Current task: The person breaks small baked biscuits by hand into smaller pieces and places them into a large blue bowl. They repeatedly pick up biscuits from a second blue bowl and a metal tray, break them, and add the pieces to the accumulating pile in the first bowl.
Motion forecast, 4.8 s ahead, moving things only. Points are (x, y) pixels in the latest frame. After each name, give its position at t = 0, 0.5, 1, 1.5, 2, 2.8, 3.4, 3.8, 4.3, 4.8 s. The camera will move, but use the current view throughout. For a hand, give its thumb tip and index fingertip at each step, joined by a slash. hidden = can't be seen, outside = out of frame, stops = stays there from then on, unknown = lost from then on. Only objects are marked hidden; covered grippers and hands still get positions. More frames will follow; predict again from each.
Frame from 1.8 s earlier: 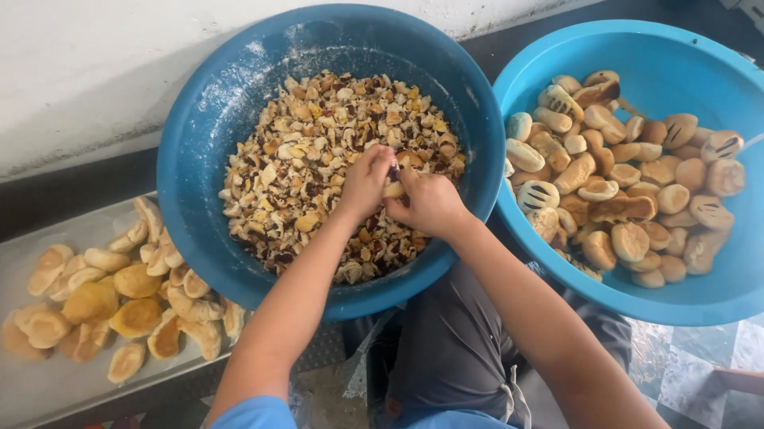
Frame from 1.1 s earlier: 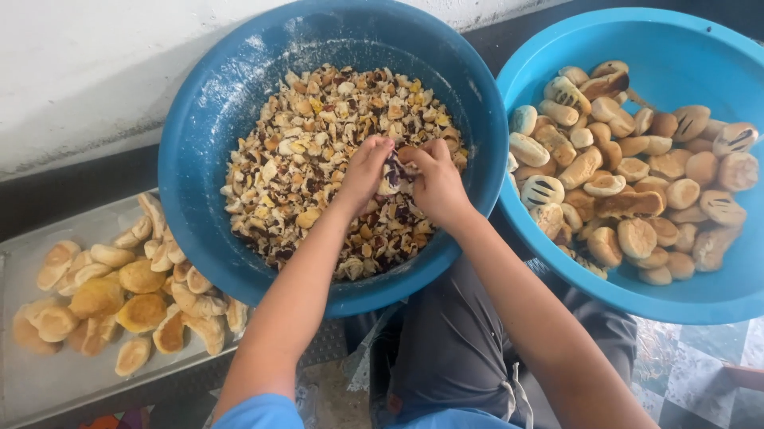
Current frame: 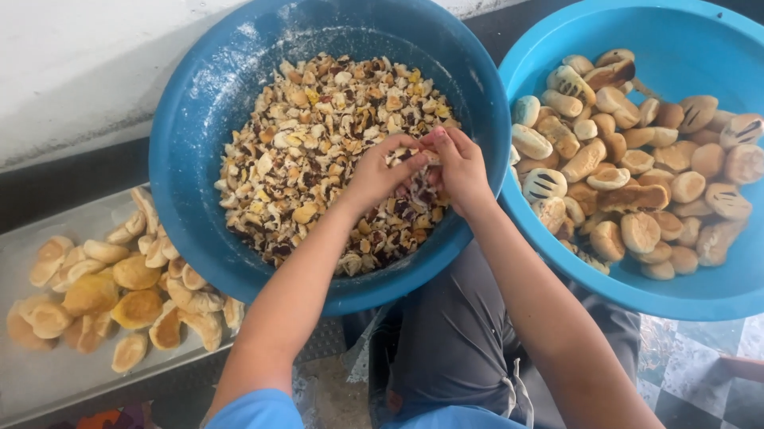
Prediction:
purple-filled biscuit piece: (423, 162) (407, 165) (398, 176) (397, 163) (401, 160) (411, 160) hidden hidden hidden hidden
left hand: (429, 152)/(420, 144) (408, 140)/(413, 146) (377, 136)/(405, 160) (375, 116)/(390, 125) (419, 148)/(412, 164) (425, 153)/(425, 159) (404, 185)/(394, 157) (369, 164)/(377, 164) (445, 170)/(430, 166) (375, 202)/(361, 190)
right hand: (439, 128)/(423, 142) (444, 157)/(421, 159) (394, 192)/(396, 168) (423, 165)/(402, 148) (404, 181)/(414, 171) (426, 147)/(423, 153) (453, 154)/(433, 135) (544, 176)/(541, 159) (544, 186)/(550, 170) (443, 189)/(457, 181)

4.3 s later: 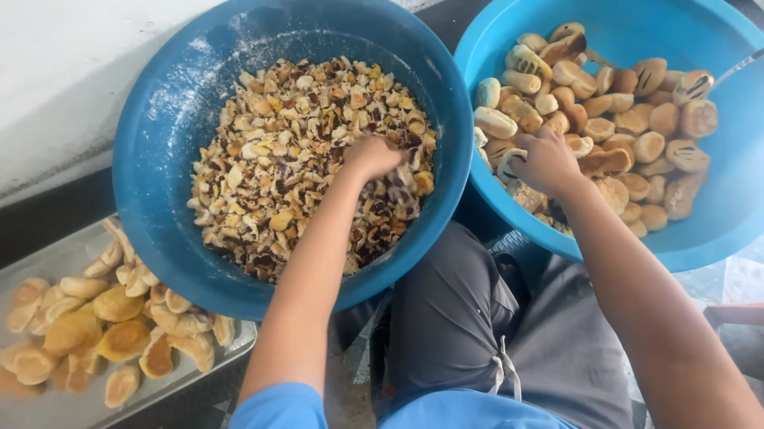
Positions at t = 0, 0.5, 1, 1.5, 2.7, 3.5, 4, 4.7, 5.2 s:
round yellow slit biscuit with purple filling: hidden (330, 188) (316, 138) (357, 177) (355, 167) (371, 145) (358, 151) (351, 160) (282, 122)
left hand: (412, 158)/(398, 157) (344, 198)/(331, 188) (314, 127)/(317, 116) (365, 135)/(368, 154) (339, 112)/(352, 156) (371, 137)/(360, 107) (345, 115)/(360, 141) (338, 117)/(356, 155) (299, 113)/(304, 112)
right hand: (511, 162)/(516, 146) (412, 177)/(425, 168) (391, 126)/(395, 102) (352, 202)/(377, 187) (340, 174)/(351, 172) (375, 118)/(360, 129) (364, 141)/(363, 160) (362, 156)/(346, 184) (356, 151)/(345, 132)

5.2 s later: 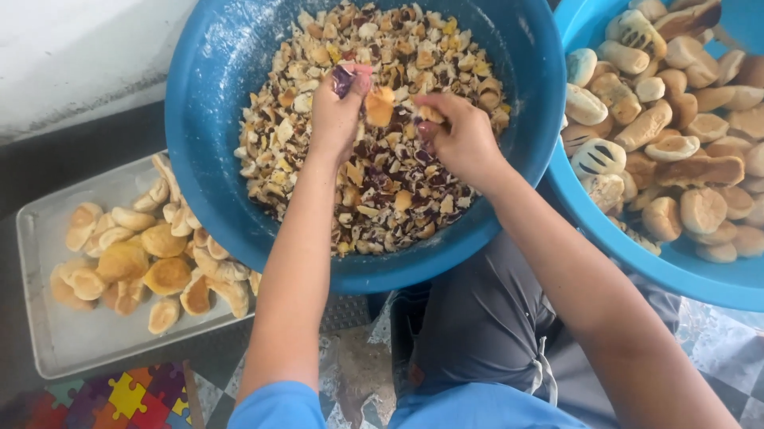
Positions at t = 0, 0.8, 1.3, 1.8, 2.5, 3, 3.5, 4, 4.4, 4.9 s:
round yellow slit biscuit with purple filling: (349, 81) (400, 106) (381, 99) (416, 111) hidden hidden hidden hidden hidden hidden
oblong browned filled biscuit: hidden hidden hidden hidden (422, 113) (423, 107) (414, 126) (402, 101) (393, 94) (393, 90)
left hand: (368, 73)/(372, 71) (427, 105)/(416, 112) (391, 69)/(408, 81) (435, 101)/(444, 119) (398, 134)/(407, 92) (409, 135)/(409, 111) (407, 150)/(408, 142) (440, 106)/(422, 79) (420, 110)/(414, 104) (417, 101)/(410, 76)
right hand: (425, 124)/(416, 101) (414, 128)/(431, 135) (399, 137)/(400, 96) (439, 113)/(425, 99) (424, 138)/(443, 121) (417, 101)/(433, 127) (438, 104)/(436, 113) (445, 82)/(420, 114) (431, 106)/(428, 96) (410, 120)/(418, 91)

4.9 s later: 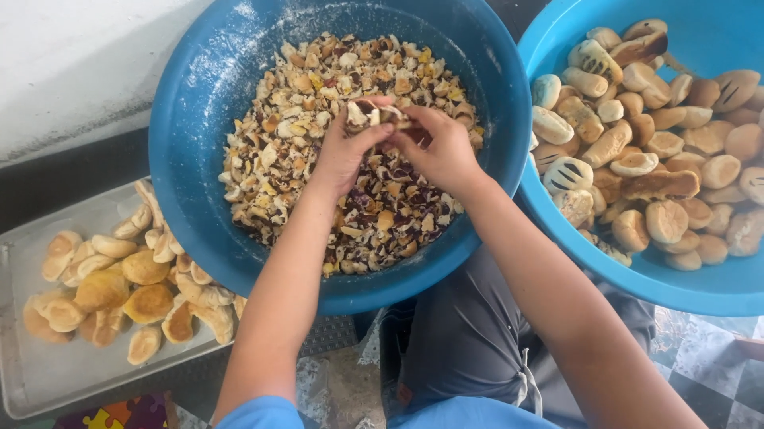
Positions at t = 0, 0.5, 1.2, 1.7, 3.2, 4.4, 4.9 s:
oblong browned filled biscuit: (372, 116) (375, 138) (371, 122) (381, 129) (396, 140) (383, 149) (391, 148)
left hand: (396, 125)/(388, 102) (386, 114)/(381, 128) (404, 124)/(386, 124) (411, 142)/(401, 134) (402, 153)/(390, 126) (386, 171)/(389, 139) (381, 172)/(393, 151)
right hand: (390, 142)/(397, 116) (387, 136)/(385, 135) (393, 150)/(398, 137) (415, 132)/(403, 133) (430, 124)/(413, 109) (390, 170)/(390, 140) (379, 161)/(399, 166)

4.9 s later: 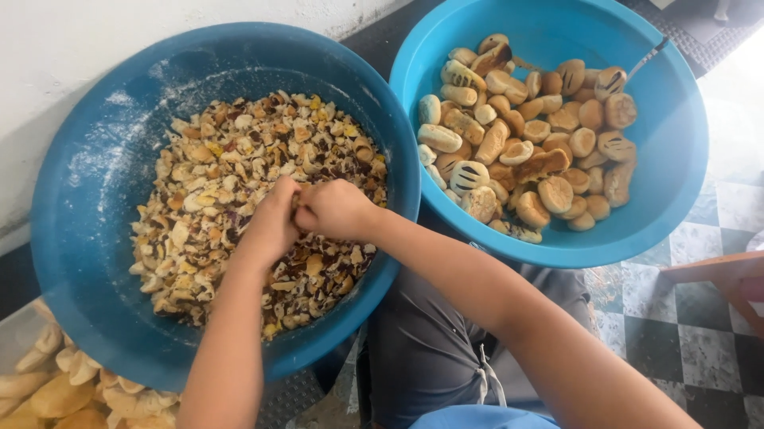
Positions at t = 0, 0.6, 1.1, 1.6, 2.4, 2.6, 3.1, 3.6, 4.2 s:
oblong browned filled biscuit: (298, 200) (284, 190) (291, 191) (298, 187) (303, 195) (297, 197) (278, 174) (276, 185) (281, 189)
left hand: (294, 226)/(300, 203) (287, 216)/(297, 187) (295, 183)/(297, 197) (287, 171)/(305, 189) (301, 185)/(302, 197) (297, 181)/(306, 190) (274, 173)/(281, 167) (292, 184)/(285, 172) (279, 185)/(280, 176)
right hand: (291, 215)/(314, 213) (291, 177)/(295, 195) (296, 184)/(305, 189) (308, 186)/(302, 205) (298, 214)/(316, 199) (305, 212)/(310, 206) (319, 184)/(308, 162) (309, 208)/(331, 184) (285, 203)/(283, 195)

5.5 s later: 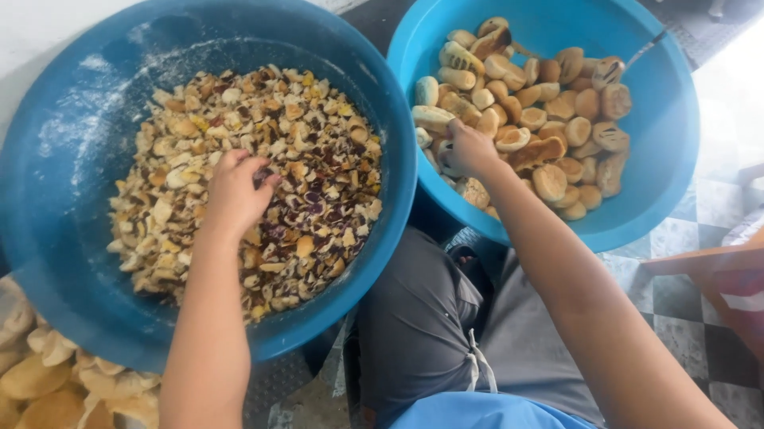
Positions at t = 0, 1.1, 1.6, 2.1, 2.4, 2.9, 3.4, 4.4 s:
pale round biscuit with dark slits: (450, 155) (330, 194) stops
pale oblong biscuit: (433, 119) (433, 119) (433, 119) (433, 119) (433, 119) (441, 104) (311, 129) (272, 114)
long biscuit with dark brown underside: (536, 151) hidden (535, 146) (484, 105) hidden hidden hidden (351, 154)
left hand: (279, 179)/(268, 166) (274, 170)/(267, 158) (268, 179)/(260, 166) (264, 175)/(257, 165) (263, 177)/(258, 167) (267, 174)/(261, 166) (264, 170)/(260, 164) (273, 170)/(257, 142)
right hand: (442, 159)/(451, 139) (520, 134)/(511, 107) (533, 156)/(556, 134) (496, 101)/(501, 117) (421, 120)/(434, 90) (441, 123)/(452, 90) (307, 156)/(324, 118) (414, 79)/(440, 51)

